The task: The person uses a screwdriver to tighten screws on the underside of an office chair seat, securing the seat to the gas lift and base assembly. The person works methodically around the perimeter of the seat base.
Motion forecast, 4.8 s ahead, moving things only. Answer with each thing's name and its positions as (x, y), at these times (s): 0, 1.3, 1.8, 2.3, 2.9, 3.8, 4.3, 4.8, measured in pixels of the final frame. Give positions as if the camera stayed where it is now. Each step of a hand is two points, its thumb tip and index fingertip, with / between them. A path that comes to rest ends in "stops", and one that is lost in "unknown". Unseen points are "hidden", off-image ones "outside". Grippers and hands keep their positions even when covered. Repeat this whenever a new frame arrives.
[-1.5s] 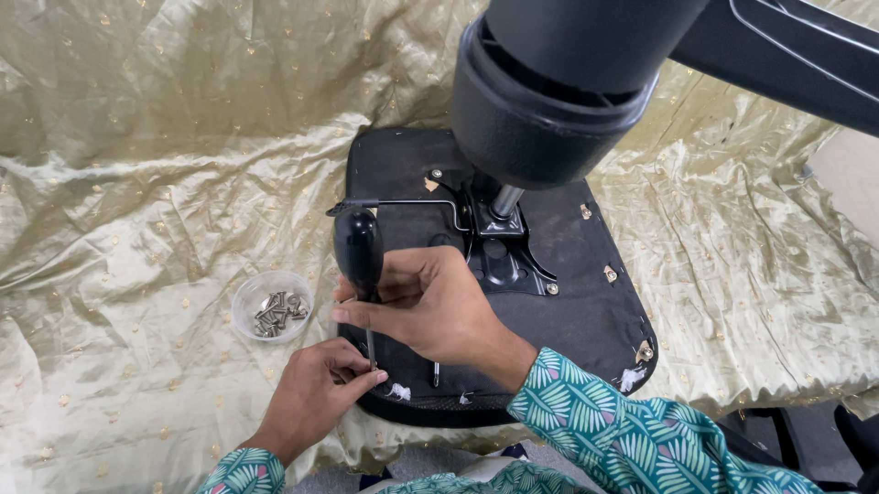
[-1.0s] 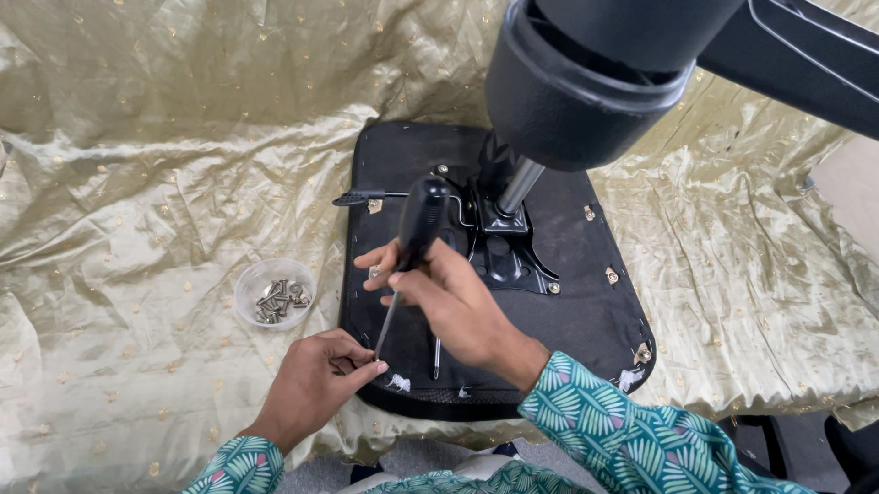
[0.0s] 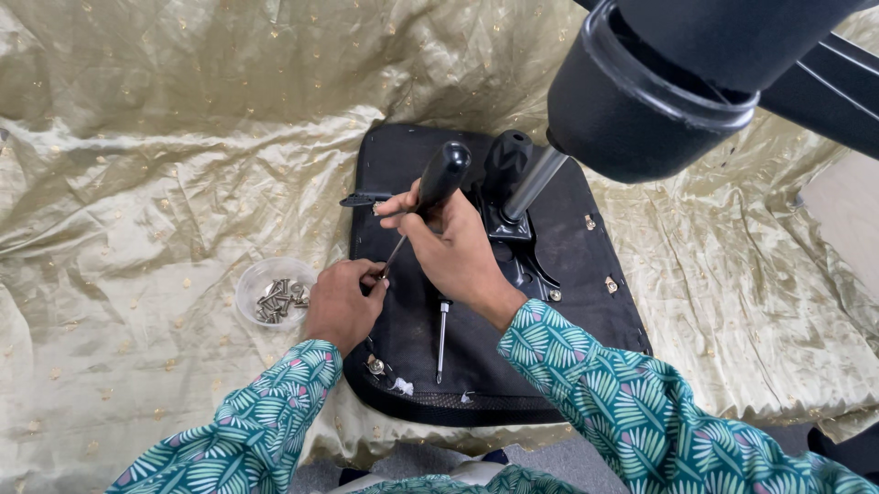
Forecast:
black-handled screwdriver: (424, 206) (429, 217) (407, 278) (404, 287) (400, 289) (399, 295) (406, 278) (404, 282)
small silver screw: (380, 277) (374, 276) (367, 370) (369, 367) (378, 364) stops
left hand: (384, 283)/(381, 271) (375, 293)/(378, 269) (359, 375)/(371, 361) (375, 377)/(374, 363) (381, 375)/(376, 363) stops
right hand: (405, 215)/(404, 198) (417, 238)/(411, 213) (399, 298)/(390, 281) (398, 313)/(386, 293) (378, 320)/(387, 307) (393, 327)/(376, 263) (386, 296)/(405, 256) (378, 299)/(404, 261)

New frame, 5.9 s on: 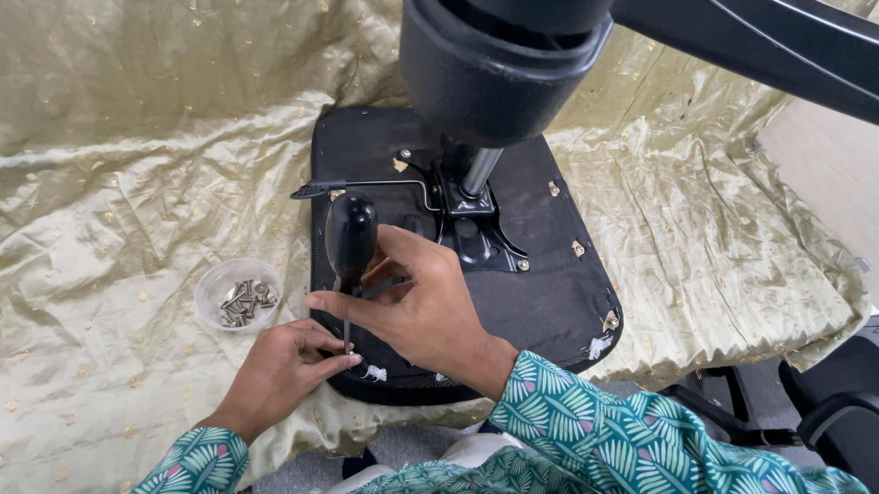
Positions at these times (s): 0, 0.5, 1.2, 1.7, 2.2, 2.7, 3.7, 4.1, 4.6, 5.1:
black-handled screwdriver: (349, 274) (314, 286) (379, 257) (362, 328) (361, 323) (359, 323) (358, 322) (358, 322) (359, 321) (364, 284)
right hand: (320, 305)/(342, 266) (305, 323)/(308, 286) (357, 294)/(389, 287) (359, 372)/(373, 348) (360, 361)/(374, 345) (360, 361)/(371, 348) (359, 362)/(371, 348) (358, 359)/(368, 349) (358, 360)/(368, 347) (332, 308)/(365, 304)

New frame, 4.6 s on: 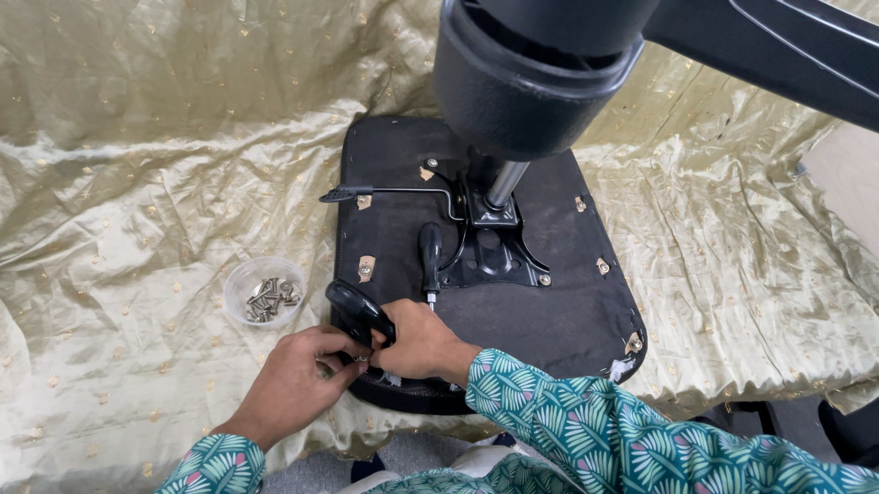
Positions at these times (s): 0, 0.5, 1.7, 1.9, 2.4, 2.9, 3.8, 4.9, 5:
black-handled screwdriver: (379, 324) (386, 287) (412, 250) (405, 261) (385, 273) (374, 273) (369, 291) (358, 275) (352, 269)
right hand: (376, 362)/(386, 350) (355, 309)/(386, 307) (379, 232)/(407, 258) (372, 244)/(399, 270) (336, 262)/(377, 291) (324, 270)/(364, 298) (294, 290)/(338, 321) (319, 300)/(358, 283) (316, 292)/(357, 276)

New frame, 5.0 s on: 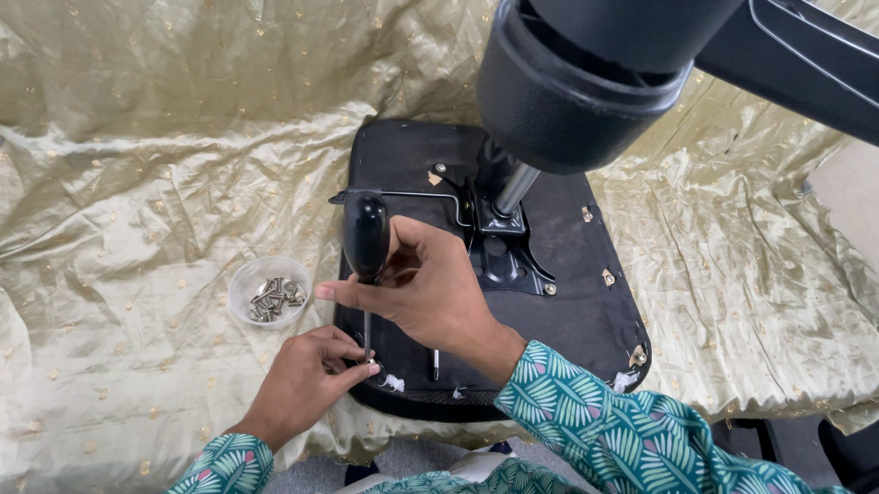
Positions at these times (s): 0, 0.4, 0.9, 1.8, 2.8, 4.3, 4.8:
black-handled screwdriver: (367, 272) (353, 289) (360, 283) (383, 335) (390, 329) (393, 278) (374, 276)
right hand: (331, 293)/(370, 278) (338, 315)/(331, 290) (324, 305)/(338, 280) (382, 363)/(388, 354) (364, 354)/(384, 352) (342, 269)/(376, 305) (333, 283)/(357, 307)

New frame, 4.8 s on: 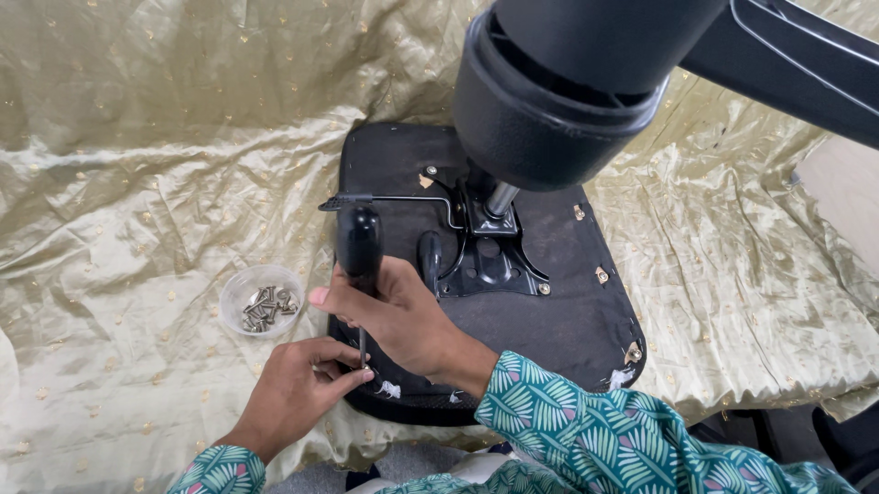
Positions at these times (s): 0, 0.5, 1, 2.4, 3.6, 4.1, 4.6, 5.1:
black-handled screwdriver: (361, 281) (338, 296) (387, 292) (386, 318) (399, 264) (400, 280) (365, 301) (360, 297)
right hand: (320, 290)/(345, 313) (305, 327)/(317, 316) (371, 320)/(390, 317) (377, 366)/(397, 347) (384, 263)/(371, 278) (365, 286)/(374, 289) (352, 327)/(349, 299) (328, 323)/(356, 299)

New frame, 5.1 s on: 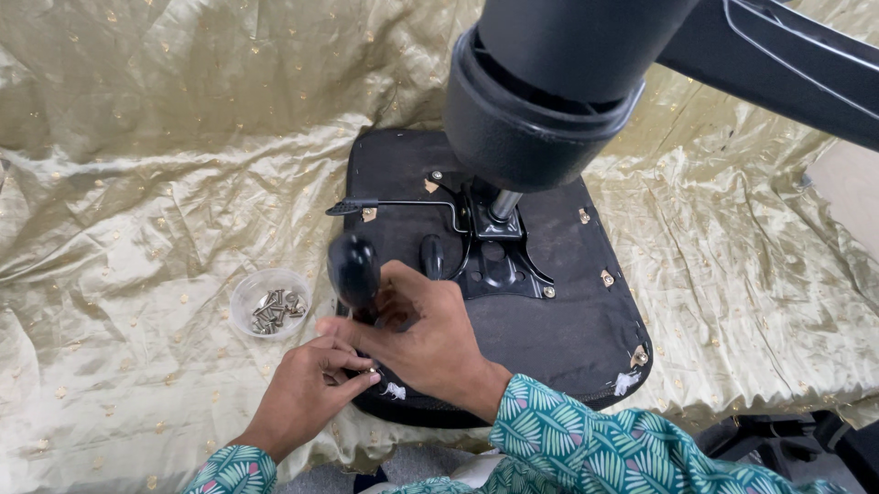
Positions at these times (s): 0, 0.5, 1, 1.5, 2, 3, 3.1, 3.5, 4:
black-handled screwdriver: (361, 302) (383, 329) (384, 330) (384, 326) (385, 329) (379, 314) (381, 298) (361, 259) (369, 281)
right hand: (331, 327)/(358, 304) (385, 354)/(391, 349) (378, 372)/(392, 354) (377, 374)/(393, 354) (377, 373)/(393, 352) (361, 339)/(381, 337) (349, 310)/(375, 321) (336, 266)/(346, 260) (345, 295)/(353, 283)

